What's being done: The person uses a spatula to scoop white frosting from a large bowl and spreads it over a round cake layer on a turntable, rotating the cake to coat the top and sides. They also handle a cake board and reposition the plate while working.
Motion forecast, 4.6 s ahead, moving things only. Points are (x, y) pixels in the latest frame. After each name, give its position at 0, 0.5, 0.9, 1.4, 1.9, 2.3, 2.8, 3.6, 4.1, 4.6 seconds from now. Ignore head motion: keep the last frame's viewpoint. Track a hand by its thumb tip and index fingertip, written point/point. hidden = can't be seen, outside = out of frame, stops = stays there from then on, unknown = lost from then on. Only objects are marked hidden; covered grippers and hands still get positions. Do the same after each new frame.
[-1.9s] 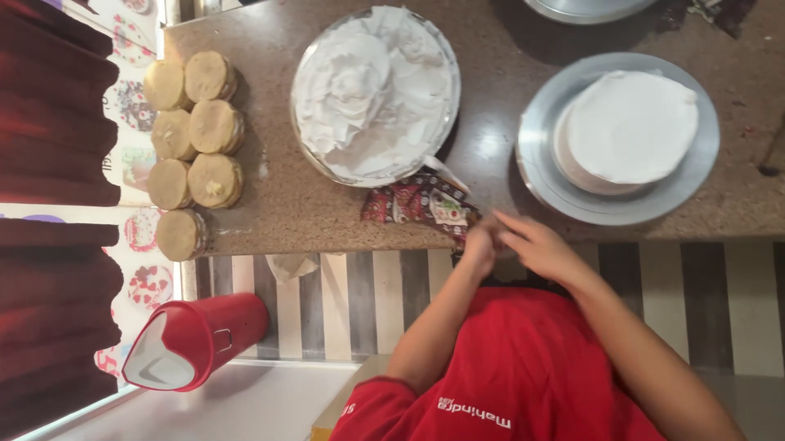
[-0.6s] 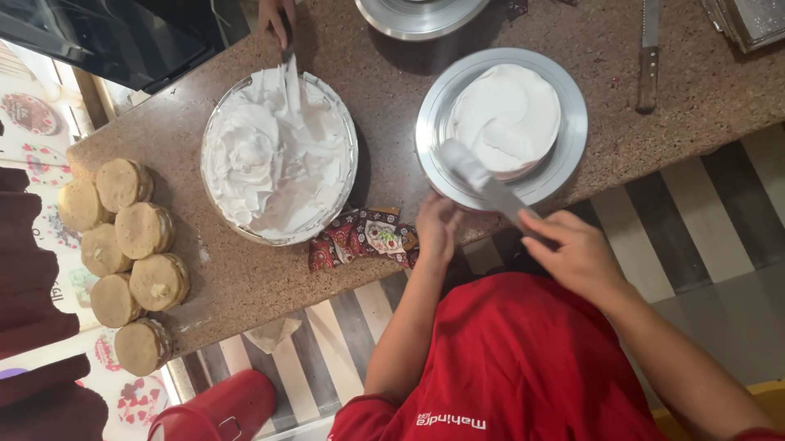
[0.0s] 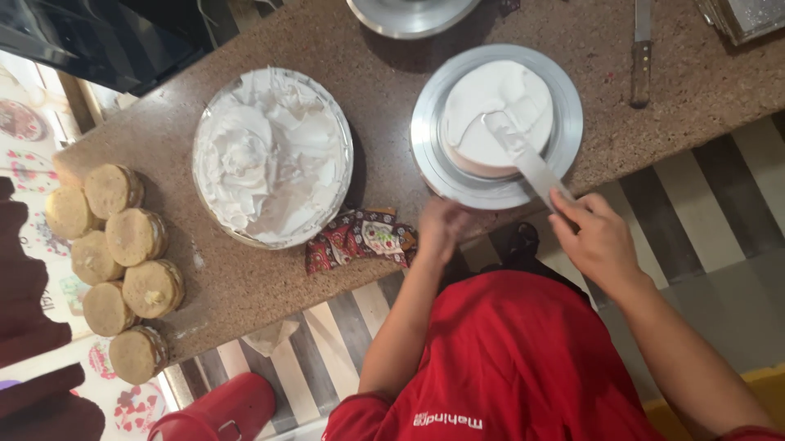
black-handled icing spatula: (535, 172) (499, 196) (517, 182) (551, 180) (549, 176) (545, 171) (537, 168) (389, 216) (408, 231) (542, 183)
round metal cake turntable: (497, 127) (500, 136) (495, 133) (510, 135) (509, 138) (512, 134) (515, 131) (463, 153) (463, 153) (516, 129)
round white frosted cake: (498, 116) (501, 126) (497, 124) (511, 126) (507, 127) (511, 124) (513, 122) (468, 143) (468, 143) (513, 120)
left hand: (462, 205)/(465, 198) (459, 204)/(468, 204) (457, 200)/(471, 203) (463, 251)/(470, 253) (428, 219)/(428, 216) (427, 210)/(434, 219) (464, 222)/(469, 223) (461, 238)/(455, 218) (444, 238)/(448, 225) (430, 210)/(441, 216)
right hand: (545, 223)/(544, 194) (532, 234)/(529, 205) (536, 228)/(533, 198) (578, 234)/(578, 207) (573, 231)/(570, 206) (570, 224)/(565, 201) (564, 221)/(559, 198) (427, 240)/(413, 215) (454, 265)/(442, 242) (565, 237)/(568, 208)

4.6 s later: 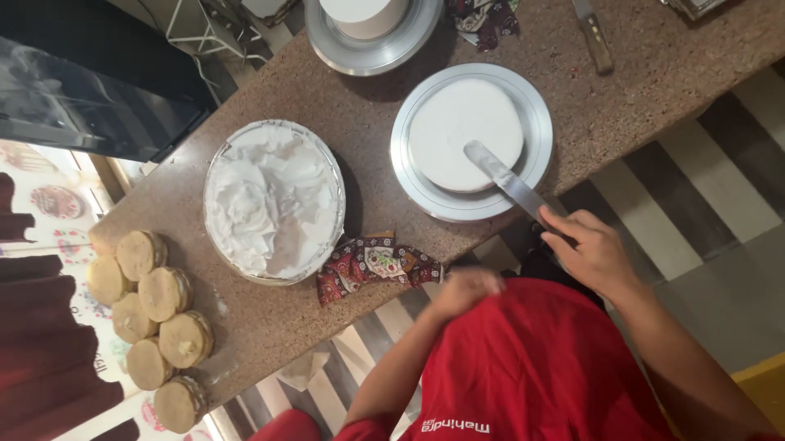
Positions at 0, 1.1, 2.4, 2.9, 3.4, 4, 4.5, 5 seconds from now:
black-handled icing spatula: (515, 187) (504, 184) (380, 244) (727, 192) (658, 162) (572, 125) (568, 122) (582, 146)
round metal cake turntable: (471, 142) (474, 150) (456, 135) (473, 143) (504, 96) (498, 92) stops
round white frosted cake: (466, 135) (468, 142) (461, 129) (467, 140) (497, 97) stops
left hand: (421, 227)/(432, 232) (407, 220)/(418, 232) (416, 256)/(423, 255) (414, 209)/(424, 204) (601, 217)/(599, 198) (579, 182)/(551, 141) (573, 175)/(551, 138) (566, 181)/(554, 142)
right hand: (547, 237)/(544, 208) (534, 231)/(531, 203) (415, 262)/(399, 245) (730, 195)/(747, 169) unknown

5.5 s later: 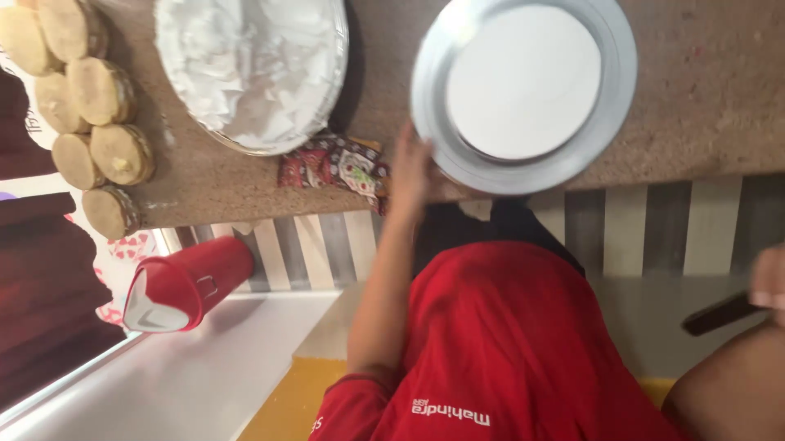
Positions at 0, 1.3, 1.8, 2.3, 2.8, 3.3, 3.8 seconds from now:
black-handled icing spatula: hidden (664, 195) (728, 253) (703, 215) (708, 195) (714, 216) (727, 320)
round metal cake turntable: (524, 83) (525, 84) (632, 80) (699, 38) (681, 41) (653, 38) (571, 70)
round white frosted cake: (524, 82) (520, 81) (613, 87) (678, 46) (660, 53) (631, 50) (566, 68)
left hand: (431, 141)/(410, 117) (420, 129)/(433, 127) (599, 303)/(613, 289) (628, 270)/(658, 174) (624, 260)/(650, 171) (595, 254)/(632, 173) (467, 131)/(437, 89)

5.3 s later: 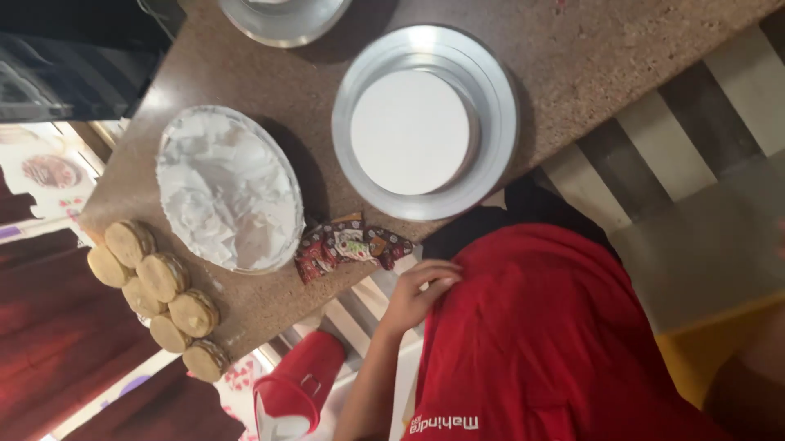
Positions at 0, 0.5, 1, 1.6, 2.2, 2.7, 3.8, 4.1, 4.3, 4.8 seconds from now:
black-handled icing spatula: hidden (556, 228) (523, 192) (527, 179) (525, 180) (529, 196) (311, 216) (344, 226) (406, 229) (520, 173)
round metal cake turntable: (424, 123) (437, 112) (432, 96) (435, 93) (435, 99) (421, 116) (386, 136) (386, 136) (386, 136) (392, 121)
round white frosted cake: (411, 131) (425, 118) (419, 102) (422, 102) (422, 108) (409, 124) (373, 142) (373, 142) (373, 142) (380, 125)
left hand: (455, 284)/(460, 281) (546, 271)/(529, 183) (525, 244)/(503, 160) (524, 233)/(513, 149) (523, 237)/(517, 155) (488, 245)/(503, 189) (366, 267)/(365, 248) (371, 274)/(376, 260) (386, 241)/(394, 229) (400, 205)/(406, 191)

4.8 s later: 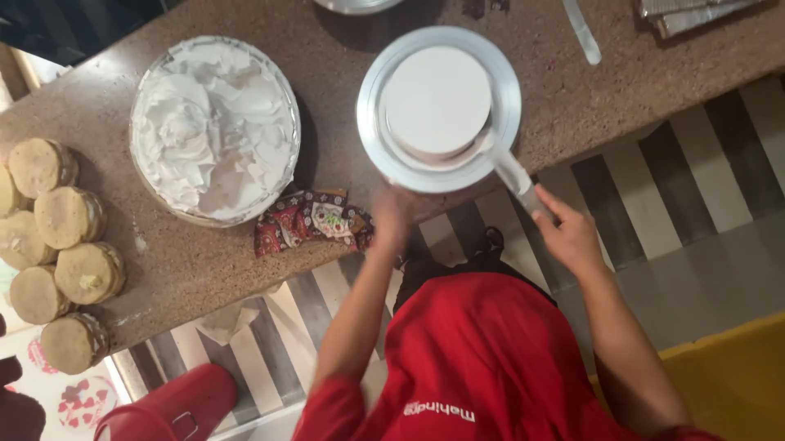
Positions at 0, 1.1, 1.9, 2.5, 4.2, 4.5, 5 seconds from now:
black-handled icing spatula: (520, 184) (354, 207) (560, 161) (545, 140) stops
round metal cake turntable: (439, 109) (417, 125) (427, 138) (422, 140) (428, 118) (439, 109) (430, 106)
round white frosted cake: (437, 102) (425, 113) (428, 131) (416, 139) (432, 108) (447, 97) (434, 95)
long serrated knife with wooden handle: (580, 28) (580, 28) (580, 28) (580, 28) hidden (357, 156) (312, 164)
left hand: (403, 202)/(408, 193) (371, 201)/(389, 194) (354, 183)/(374, 176) (357, 274)/(369, 262) (402, 192)/(406, 184) (422, 186)/(421, 174) (415, 182)/(418, 173)
right hand: (537, 212)/(542, 184) (390, 234)/(380, 214) (561, 185)/(559, 176) (548, 42)/(550, 36) (777, 73)/(756, 59) (425, 134)/(400, 126) (354, 152)/(346, 143)

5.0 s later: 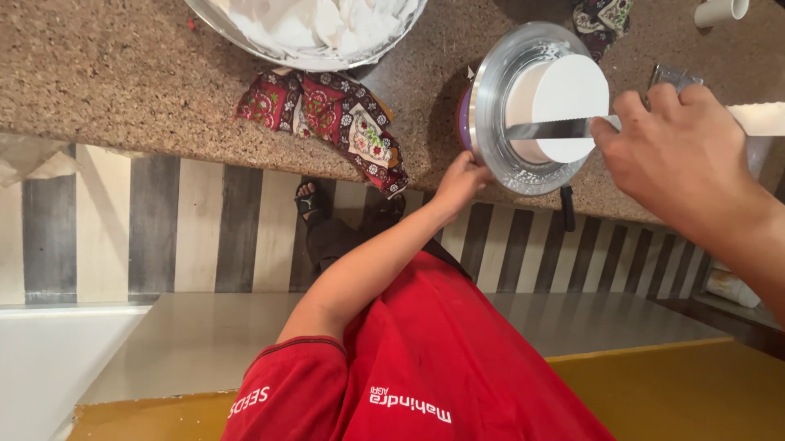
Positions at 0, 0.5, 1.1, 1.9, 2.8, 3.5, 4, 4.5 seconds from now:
round metal cake turntable: (534, 109) (533, 106) (531, 107) (529, 109) (534, 126) (534, 126) (498, 126) (481, 105)
round white frosted cake: (562, 109) (560, 108) (559, 108) (556, 109) (562, 126) (562, 126) (513, 123) (488, 98)
long serrated knife with wooden handle: (626, 125) (578, 122) (568, 123) (561, 112) (560, 152) (437, 169) (602, 192) (588, 85)
left hand: (492, 171)/(490, 162) (475, 164)/(476, 149) (456, 140)/(445, 122) (462, 161)/(462, 135) (382, 163)/(390, 141) (370, 188)/(378, 171) (452, 114)/(468, 120) (375, 156)/(348, 148)
right hand: (632, 144)/(616, 121) (629, 144)/(604, 112) (628, 147)/(607, 116) (622, 135)/(602, 107) (605, 196)/(601, 174) (452, 221)/(454, 198) (595, 221)/(595, 216) (595, 122)/(605, 108)

